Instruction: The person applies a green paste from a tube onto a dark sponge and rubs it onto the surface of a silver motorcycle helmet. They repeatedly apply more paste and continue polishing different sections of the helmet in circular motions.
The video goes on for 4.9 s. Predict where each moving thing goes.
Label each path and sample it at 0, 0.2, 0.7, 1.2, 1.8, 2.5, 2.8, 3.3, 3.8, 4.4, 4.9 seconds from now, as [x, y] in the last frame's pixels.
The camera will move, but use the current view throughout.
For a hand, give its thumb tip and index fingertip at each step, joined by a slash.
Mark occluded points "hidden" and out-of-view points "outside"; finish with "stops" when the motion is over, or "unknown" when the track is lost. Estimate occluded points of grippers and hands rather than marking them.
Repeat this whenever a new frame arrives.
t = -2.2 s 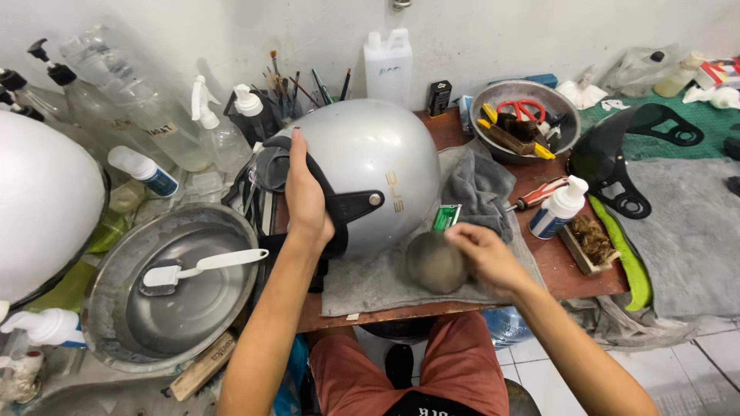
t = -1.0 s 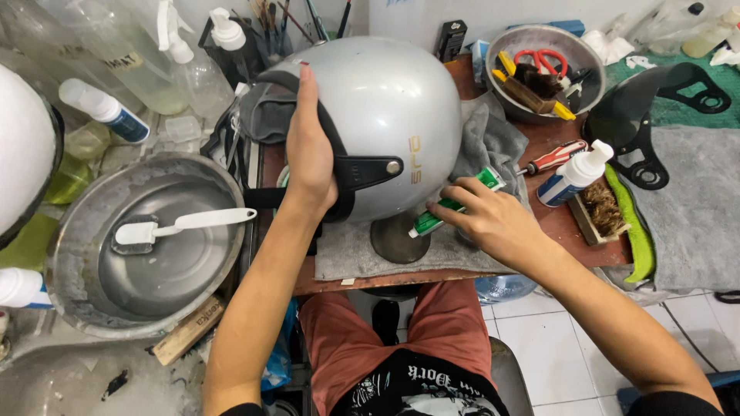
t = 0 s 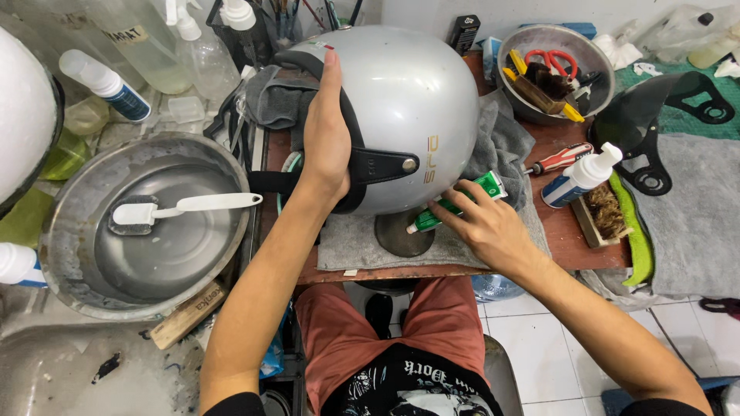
silver motorcycle helmet: [392, 118] [389, 117] [390, 118] [394, 119] [401, 124] [413, 124] [421, 136] [413, 138] [417, 141] [424, 143] [428, 141]
round dark sponge pad: [405, 230] [405, 230] [405, 230] [405, 230] [422, 257] [509, 146] [457, 108] [451, 53] [413, 71] [457, 69] [388, 35]
left hand: [331, 71]/[331, 59] [328, 69]/[333, 58] [330, 69]/[333, 60] [334, 68]/[353, 55] [350, 74]/[365, 54] [391, 115]/[386, 78] [392, 95]/[379, 73] [382, 110]/[386, 94] [384, 100]/[402, 80] [379, 97]/[412, 86] [333, 75]/[424, 56]
right hand: [456, 217]/[435, 208] [466, 214]/[443, 203] [456, 197]/[437, 202] [427, 275]/[426, 214] [451, 258]/[439, 242] [547, 132]/[601, 108] [486, 101]/[488, 83] [476, 80]/[471, 60] [447, 116]/[431, 65] [474, 102]/[467, 58] [409, 65]/[381, 31]

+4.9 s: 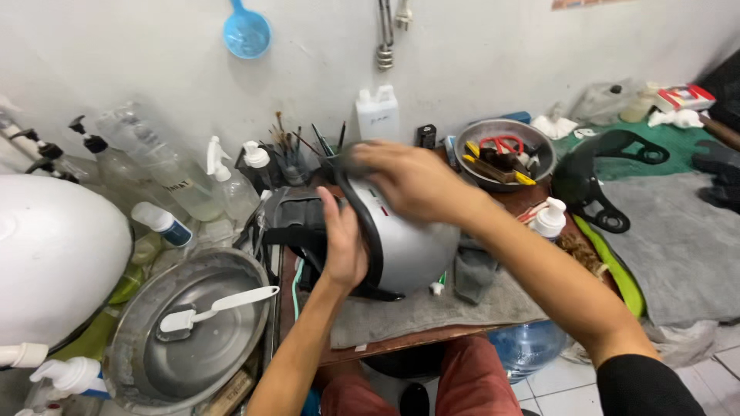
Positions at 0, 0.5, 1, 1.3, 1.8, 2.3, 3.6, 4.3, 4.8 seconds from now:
round dark sponge pad: [360, 163] [351, 194] [381, 242] [380, 193] [380, 182] [356, 208] [394, 175] [379, 188] [358, 214]
left hand: [324, 193]/[382, 172] [293, 195]/[367, 171] [307, 194]/[382, 183] [330, 202]/[393, 186] [352, 198]/[386, 189] [303, 191]/[370, 185] [365, 234]/[375, 213] [386, 246]/[391, 231] [388, 241]/[401, 233]
right hand: [371, 180]/[350, 165] [374, 222]/[345, 205] [390, 285]/[374, 252] [385, 227]/[373, 200] [380, 209]/[368, 187] [370, 240]/[348, 216] [396, 200]/[386, 189] [381, 210]/[372, 195] [355, 255]/[347, 234]

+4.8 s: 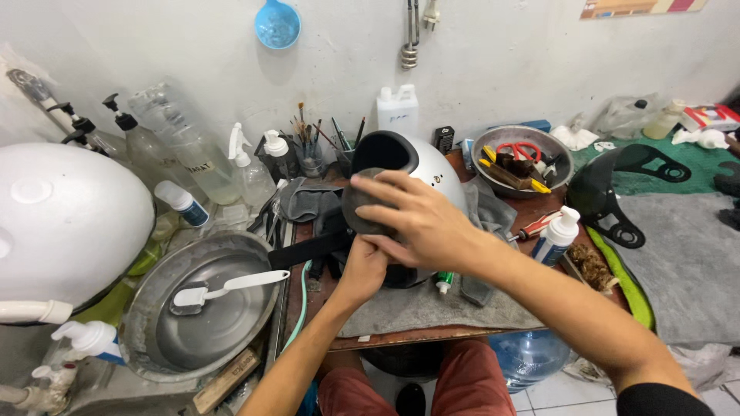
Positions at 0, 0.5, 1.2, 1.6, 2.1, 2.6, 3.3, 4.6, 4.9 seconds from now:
round dark sponge pad: [370, 201] [372, 200] [362, 197] [364, 172] [369, 213] [387, 184] [400, 184] [410, 239] [378, 176]
left hand: [397, 231]/[410, 224] [389, 227]/[395, 219] [389, 224]/[395, 213] [394, 224]/[398, 227] [386, 227]/[388, 214] [365, 213]/[388, 203] [344, 202]/[387, 202] [334, 204]/[374, 205] [345, 202]/[394, 205]
right hand: [365, 241]/[359, 220] [383, 216]/[366, 214] [363, 206]/[363, 206] [366, 184]/[366, 182] [374, 221]/[366, 222] [391, 190]/[384, 193] [426, 198]/[398, 194] [430, 262]/[402, 256] [380, 210]/[370, 191]

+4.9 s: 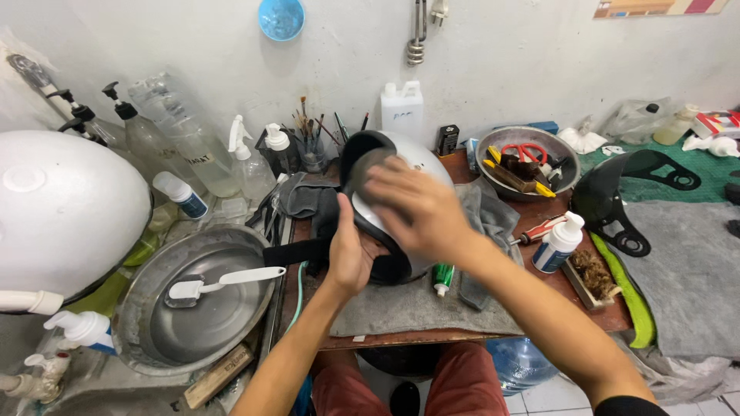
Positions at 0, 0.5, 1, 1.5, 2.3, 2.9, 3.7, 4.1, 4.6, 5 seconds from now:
round dark sponge pad: [373, 177] [368, 177] [367, 224] [400, 247] [373, 241] [412, 215] [396, 239] [400, 240] [425, 254] [402, 246]
left hand: [340, 202]/[391, 206] [331, 198]/[387, 207] [321, 199]/[371, 207] [321, 203]/[362, 213] [322, 204]/[358, 209] [326, 210]/[359, 212] [325, 201]/[359, 217] [319, 207]/[355, 212] [320, 208]/[349, 219] [328, 198]/[357, 209]
right hand: [375, 212]/[365, 192] [367, 208]/[360, 195] [361, 255]/[352, 240] [403, 277]/[391, 262] [377, 263]/[366, 251] [414, 246]/[405, 231] [395, 278]/[384, 253] [395, 278]/[385, 255] [429, 284]/[417, 275] [407, 272]/[394, 260]

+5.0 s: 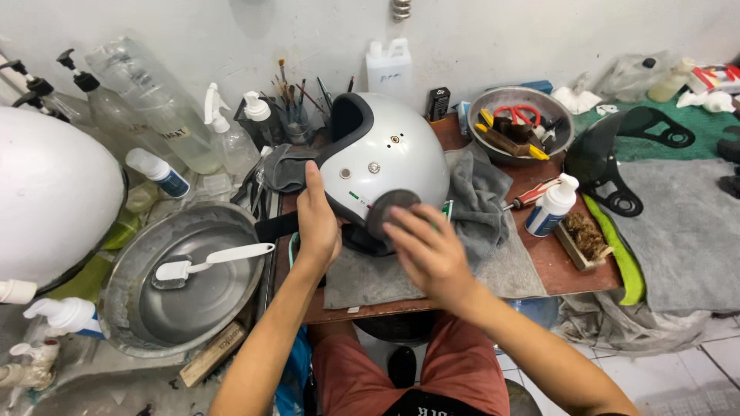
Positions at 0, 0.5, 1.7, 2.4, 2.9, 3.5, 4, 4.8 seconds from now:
silver motorcycle helmet: [384, 170] [370, 170] [368, 165] [365, 161] [363, 161] [363, 163] [377, 162] [382, 186]
round dark sponge pad: [393, 216] [405, 271] [387, 265] [387, 265] [387, 265] [387, 265] [384, 272] [503, 241]
green paste tube: [446, 213] [446, 213] [432, 228] [414, 237] [419, 227] [427, 234] stops
left hand: [313, 169]/[345, 180] [292, 162]/[327, 172] [293, 146]/[322, 161] [292, 149]/[328, 149] [291, 150]/[327, 151] [281, 151]/[314, 144] [282, 153]/[313, 152] [301, 173]/[325, 173]
right hand: [399, 243]/[386, 231] [407, 279]/[398, 265] [426, 240]/[446, 205] [409, 254]/[412, 251] [417, 244]/[422, 246] [403, 308]/[406, 241] [410, 292]/[402, 276] [518, 227]/[505, 212]

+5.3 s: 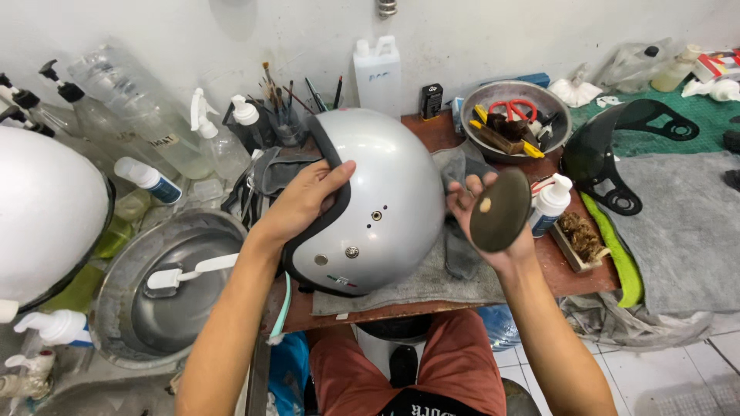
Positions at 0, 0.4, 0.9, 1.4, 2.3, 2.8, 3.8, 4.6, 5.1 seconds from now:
silver motorcycle helmet: [367, 201] [365, 192] [363, 196] [345, 187] [349, 183] [341, 190] [350, 179] [352, 185] [353, 191]
round dark sponge pad: [501, 210] [412, 157] [398, 184] [377, 147] [344, 211] [382, 238] [369, 159] [398, 130] [405, 135]
left hand: [350, 170]/[353, 192] [351, 194]/[366, 189] [329, 173]/[346, 160] [326, 156]/[336, 140] [317, 133]/[331, 139] [295, 169]/[312, 155] [261, 144]/[291, 135] [276, 141]/[302, 158] [270, 154]/[292, 169]
right hand: [506, 189]/[496, 190] [426, 144]/[436, 144] [397, 220]/[390, 184] [371, 180]/[362, 155] [340, 245]/[323, 225] [384, 264]/[370, 256] [358, 191]/[353, 165] [391, 151]/[385, 130] [416, 152]/[412, 141]

